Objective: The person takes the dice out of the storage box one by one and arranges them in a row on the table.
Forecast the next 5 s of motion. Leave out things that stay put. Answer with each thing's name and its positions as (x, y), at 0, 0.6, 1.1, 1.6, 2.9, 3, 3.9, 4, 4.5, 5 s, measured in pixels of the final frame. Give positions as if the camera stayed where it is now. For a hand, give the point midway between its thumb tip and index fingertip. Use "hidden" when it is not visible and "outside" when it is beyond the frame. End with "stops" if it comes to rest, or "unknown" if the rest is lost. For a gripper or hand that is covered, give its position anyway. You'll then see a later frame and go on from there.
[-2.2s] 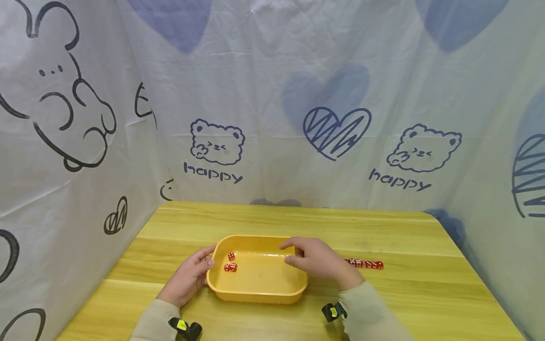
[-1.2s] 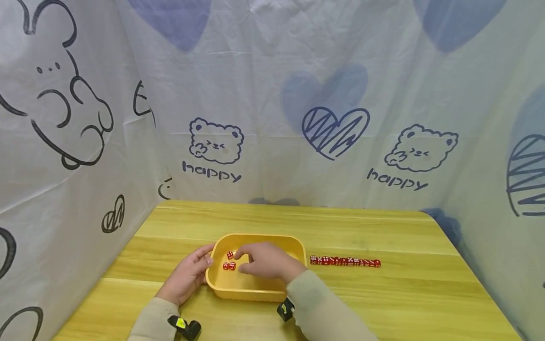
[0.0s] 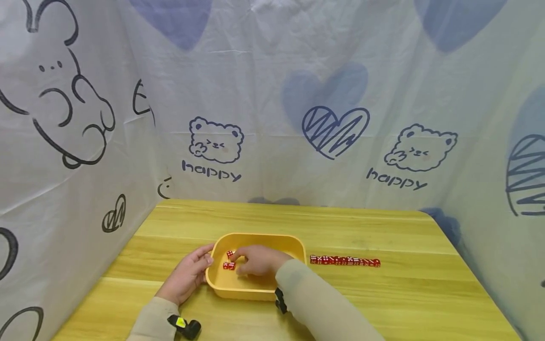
red die: (232, 266) (235, 274) (237, 277) (235, 274) (261, 253) (263, 251) (295, 243) (299, 242) (318, 243) (341, 247)
right hand: (234, 263) (235, 272) (237, 273) (235, 272) (258, 250) (260, 248) (290, 239) (294, 238) (311, 239) (333, 242)

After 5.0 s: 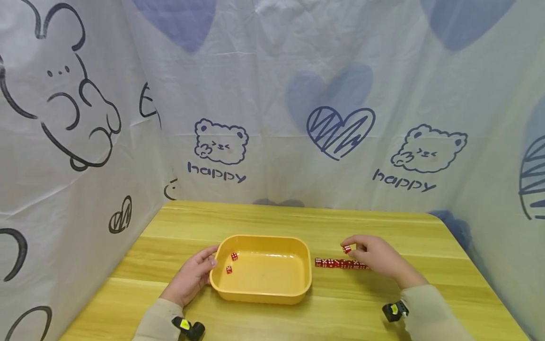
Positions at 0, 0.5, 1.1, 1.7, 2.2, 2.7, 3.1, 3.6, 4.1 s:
red die: (347, 249) (372, 249) (387, 258) (390, 264) (390, 266) (389, 265) hidden hidden hidden
right hand: (338, 244) (362, 244) (375, 254) (378, 259) (377, 261) (375, 259) (371, 255) (358, 253) (342, 252)

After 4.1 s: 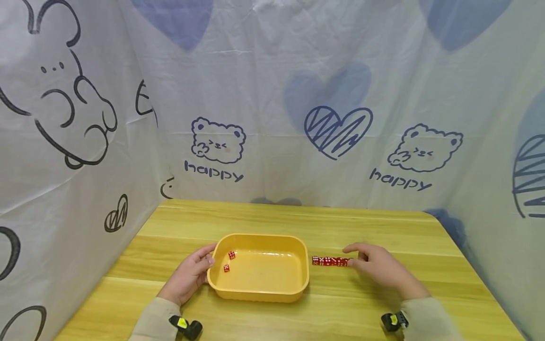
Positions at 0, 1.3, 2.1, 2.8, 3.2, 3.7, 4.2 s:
right hand: (339, 251) (287, 251) (251, 256) (241, 245) (238, 244) (234, 253) (233, 260)

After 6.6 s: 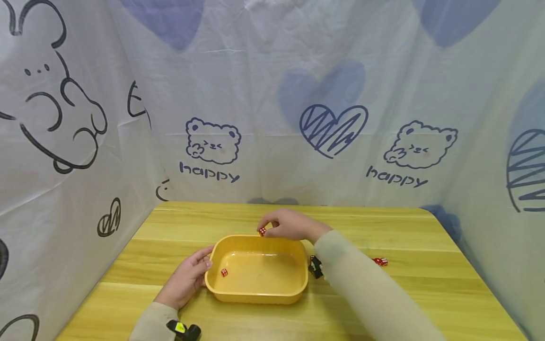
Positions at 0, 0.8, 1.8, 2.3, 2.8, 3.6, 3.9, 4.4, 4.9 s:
red die: (262, 231) (311, 228) (368, 242) (389, 253) (389, 259) stops
right hand: (260, 231) (305, 226) (358, 237) (378, 249) (378, 255) (377, 256) (376, 255) (374, 253) (365, 249)

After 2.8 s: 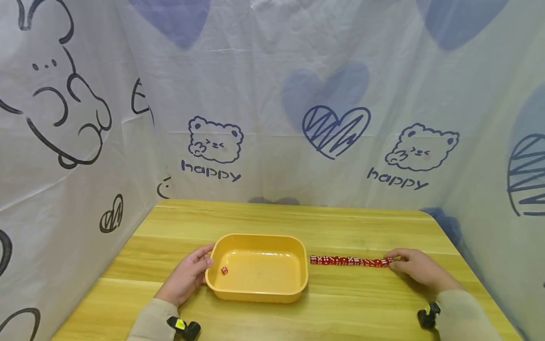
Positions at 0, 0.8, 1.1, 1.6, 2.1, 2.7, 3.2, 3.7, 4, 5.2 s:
right hand: (378, 256) (377, 257) (376, 257) (374, 255) (365, 250) (347, 243) (327, 239) (308, 233) (297, 232) (250, 237)

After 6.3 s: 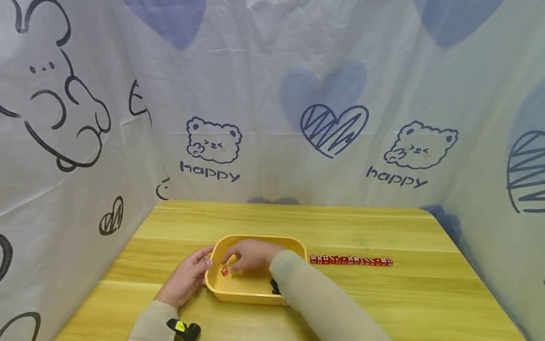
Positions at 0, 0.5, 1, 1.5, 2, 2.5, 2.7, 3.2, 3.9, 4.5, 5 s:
red die: (225, 272) (224, 272) (227, 275) (230, 277) (230, 268) (242, 249) (251, 240) (281, 229) (339, 232) (386, 247) (397, 260)
right hand: (228, 263) (227, 268) (227, 274) (230, 274) (231, 264) (240, 247) (249, 239) (277, 228) (331, 230) (375, 244) (382, 256)

